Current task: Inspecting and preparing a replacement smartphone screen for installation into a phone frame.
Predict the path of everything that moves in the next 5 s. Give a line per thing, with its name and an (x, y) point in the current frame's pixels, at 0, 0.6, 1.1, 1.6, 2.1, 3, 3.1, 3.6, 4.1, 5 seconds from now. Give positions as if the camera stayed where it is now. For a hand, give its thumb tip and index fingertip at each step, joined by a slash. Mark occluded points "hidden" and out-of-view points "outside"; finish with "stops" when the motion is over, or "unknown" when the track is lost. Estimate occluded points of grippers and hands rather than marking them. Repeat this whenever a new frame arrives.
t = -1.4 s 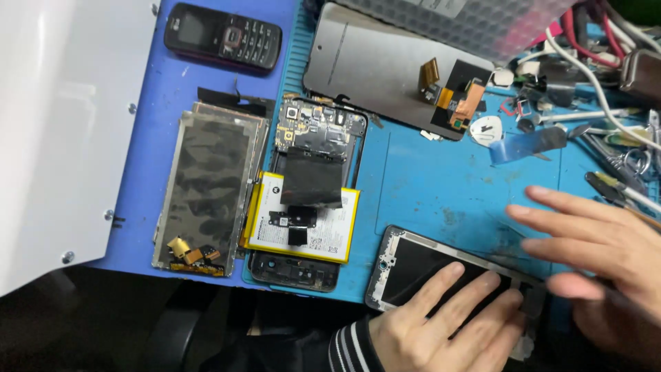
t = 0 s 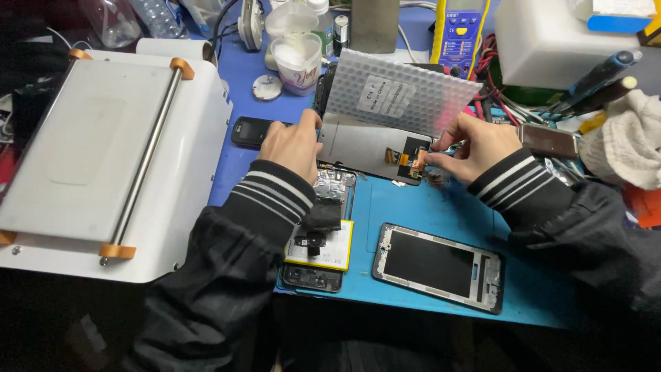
replacement smartphone screen with flex cable: (374, 149) (383, 148) (390, 181) (377, 239) (391, 268) (443, 273) (478, 276) (447, 322) (389, 255) (282, 251)
bubble wrap sleeve with white label: (401, 95) (401, 95) (383, 148) (380, 153) (404, 85) (372, 89) stops
left hand: (309, 147)/(313, 129) (329, 147)/(326, 135) (341, 197)/(344, 188) (321, 281)/(320, 278) (329, 309)/(326, 308) (353, 297)/(340, 300) (378, 297)/(356, 295) (379, 264)/(379, 252) (341, 302)/(346, 270) (256, 295)/(247, 251)
right hand: (432, 160)/(449, 148) (441, 154)/(453, 142) (448, 130)/(455, 78) (422, 153)/(422, 116) (448, 85)/(449, 68) (537, 333)/(490, 214) (532, 334)/(503, 255) (513, 364)/(461, 283) (405, 290)/(396, 233) (562, 272)/(547, 252)

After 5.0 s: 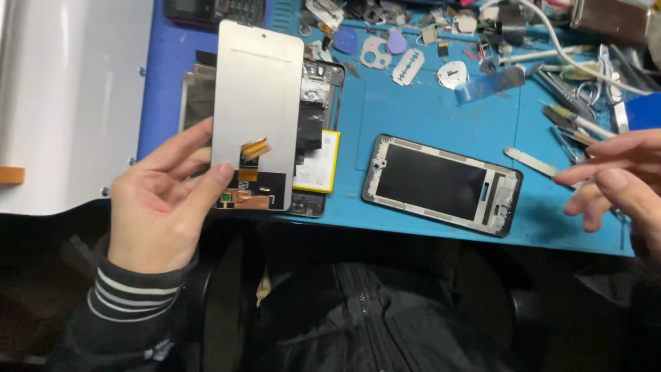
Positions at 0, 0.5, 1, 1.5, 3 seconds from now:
replacement smartphone screen with flex cable: (257, 117) (298, 132) (321, 124) stops
left hand: (229, 178)/(210, 120) (251, 173)/(233, 123) (224, 208)/(230, 194) (324, 258)/(319, 301) outside
right hand: (613, 163)/(599, 139) (610, 211)/(593, 197) (634, 206)/(611, 201) (635, 189)/(619, 180) (626, 164)/(606, 181)

